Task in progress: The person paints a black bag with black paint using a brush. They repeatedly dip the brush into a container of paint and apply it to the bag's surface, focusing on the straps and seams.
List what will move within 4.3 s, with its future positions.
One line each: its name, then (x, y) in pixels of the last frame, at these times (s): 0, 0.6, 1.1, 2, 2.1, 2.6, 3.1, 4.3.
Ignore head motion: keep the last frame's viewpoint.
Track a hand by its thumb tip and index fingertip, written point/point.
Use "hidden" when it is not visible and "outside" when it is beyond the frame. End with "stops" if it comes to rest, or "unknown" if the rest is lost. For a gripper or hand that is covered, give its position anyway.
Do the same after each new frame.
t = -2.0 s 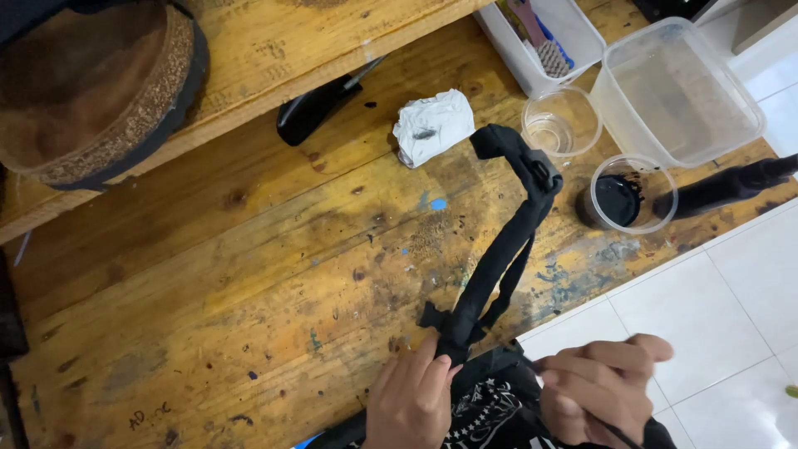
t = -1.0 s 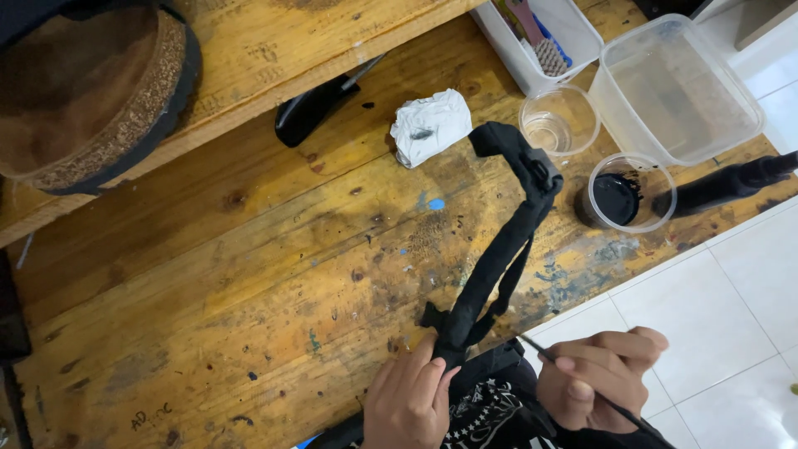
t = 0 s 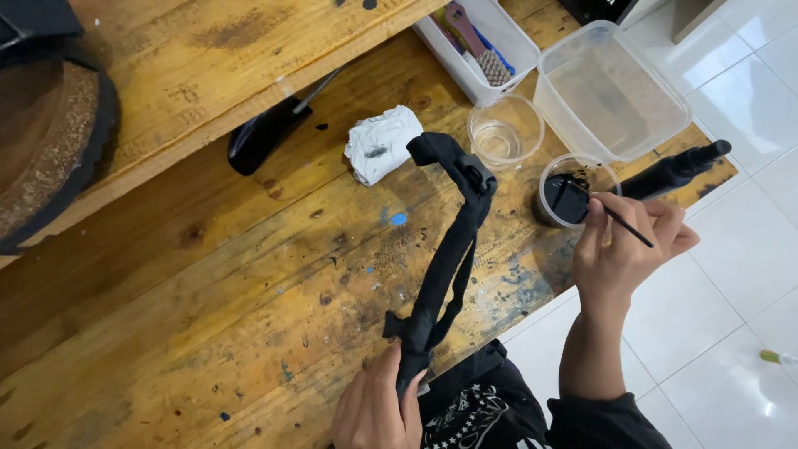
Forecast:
black bag with buckled straps: (443, 263) (441, 265) (461, 269) (467, 272) stops
thin black paintbrush: (610, 212) (620, 219) (524, 397) (518, 392) (519, 397) (507, 388) (506, 395) (513, 389)
left hand: (424, 375)/(397, 345) (426, 375)/(398, 352) (423, 373)/(415, 367) (424, 374)/(419, 372) stops
right hand: (604, 192)/(594, 199) (612, 199)/(607, 203) (542, 378)/(529, 397) (527, 388)/(516, 398) (529, 385)/(520, 406) (517, 393)/(503, 393) (513, 405)/(503, 399) (516, 393)/(505, 392)

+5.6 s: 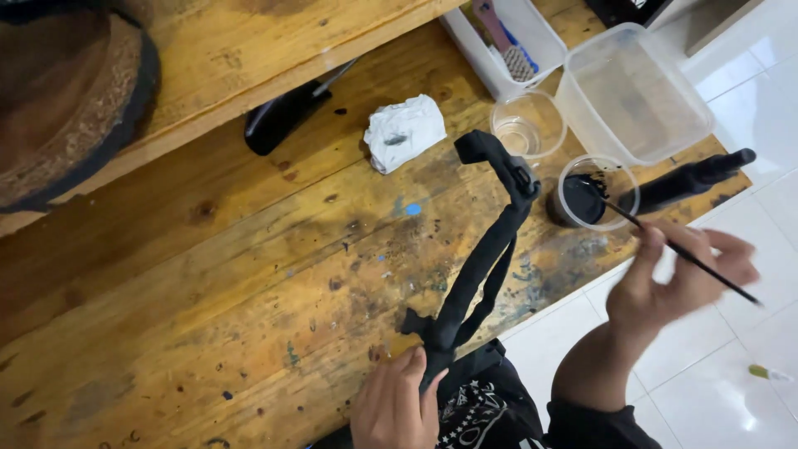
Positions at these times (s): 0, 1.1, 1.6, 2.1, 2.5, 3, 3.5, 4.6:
thin black paintbrush: (677, 248) hidden (531, 399) (536, 397) (533, 395) (546, 390) (551, 394) hidden
right hand: (658, 219)/(645, 221) (660, 369)/(669, 388) (552, 389)/(531, 394) (550, 397)/(526, 394) (540, 384)/(520, 388) (555, 392)/(536, 383) (564, 391)/(540, 393) (654, 385)/(692, 335)

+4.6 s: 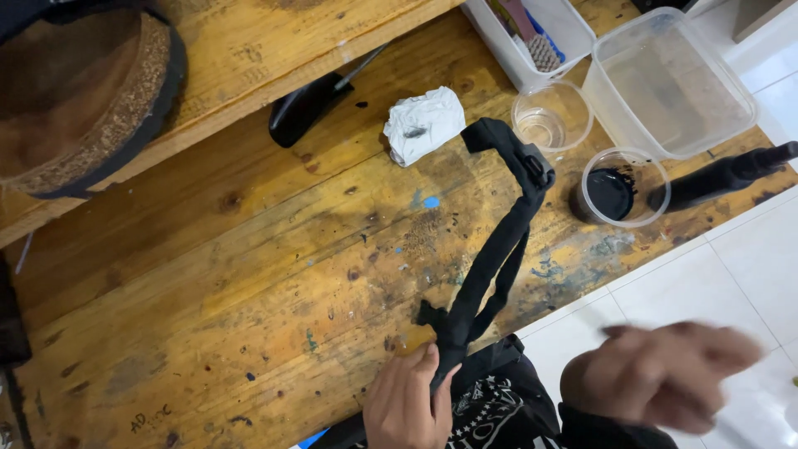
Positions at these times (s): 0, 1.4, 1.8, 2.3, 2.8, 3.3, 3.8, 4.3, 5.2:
black bag with buckled straps: (491, 256) (487, 259) (494, 263) (495, 263) (497, 264) (494, 265) (497, 264) (493, 264) (508, 260)
thin black paintbrush: hidden (574, 405) (555, 398) (551, 398) (567, 393) (562, 391) (566, 401) (698, 353) (664, 208)
right hand: (677, 386)/(721, 335) (607, 417)/(577, 404) (580, 398)/(554, 400) (573, 393)/(547, 394) (583, 386)/(557, 384) (572, 382)/(550, 377) (588, 395)/(558, 393) (689, 323)/(673, 314) (664, 189)/(653, 192)

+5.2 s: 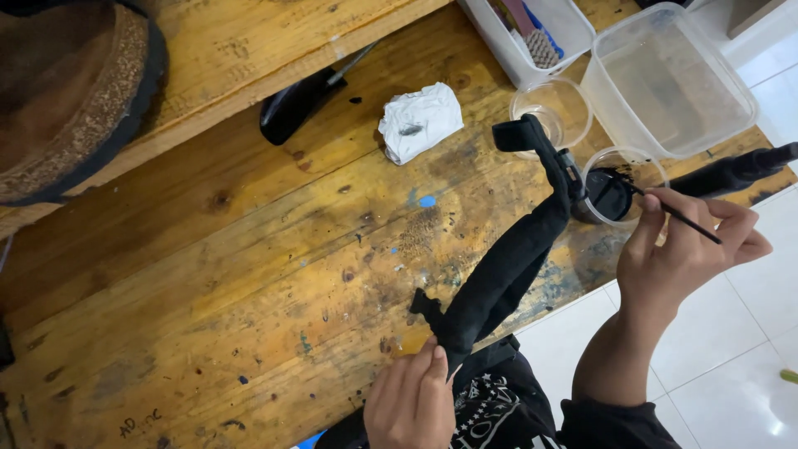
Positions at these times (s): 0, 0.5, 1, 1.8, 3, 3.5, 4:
thin black paintbrush: (663, 207) (664, 209) (555, 409) (541, 409) (542, 407) (546, 401) hidden
right hand: (664, 187)/(653, 190) (657, 189)/(652, 194) (572, 375)/(565, 411) (552, 388)/(546, 392) (580, 407)/(552, 400) (558, 376)/(550, 386) (689, 391)/(722, 394)

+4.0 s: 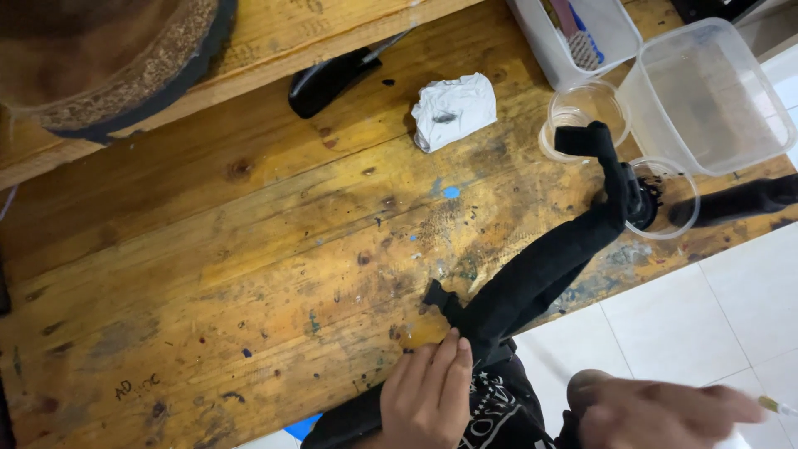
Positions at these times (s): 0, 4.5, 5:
black bag with buckled straps: (546, 261) (521, 265) (522, 266)
thin black paintbrush: hidden (740, 301) (694, 237)
left hand: (476, 349)/(466, 350) (462, 357)/(453, 357) (460, 353)/(453, 360)
right hand: (703, 404)/(736, 410) (726, 262)/(696, 276) (679, 211)/(672, 216)

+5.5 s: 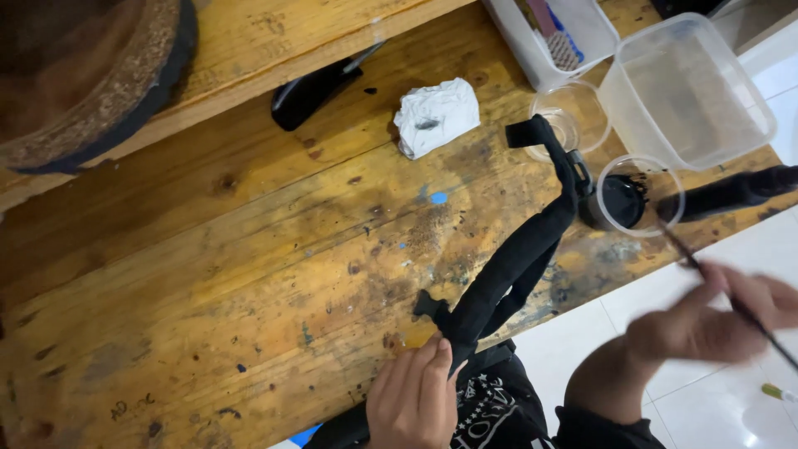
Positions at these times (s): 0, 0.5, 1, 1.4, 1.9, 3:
thin black paintbrush: (727, 294) (551, 401) (547, 401) (542, 411) (562, 393) (562, 395)
right hand: (720, 267)/(705, 271) (643, 404)/(674, 403) (629, 399)/(653, 402) (623, 405)/(661, 399) (592, 400)/(560, 401) (590, 378)/(562, 397)

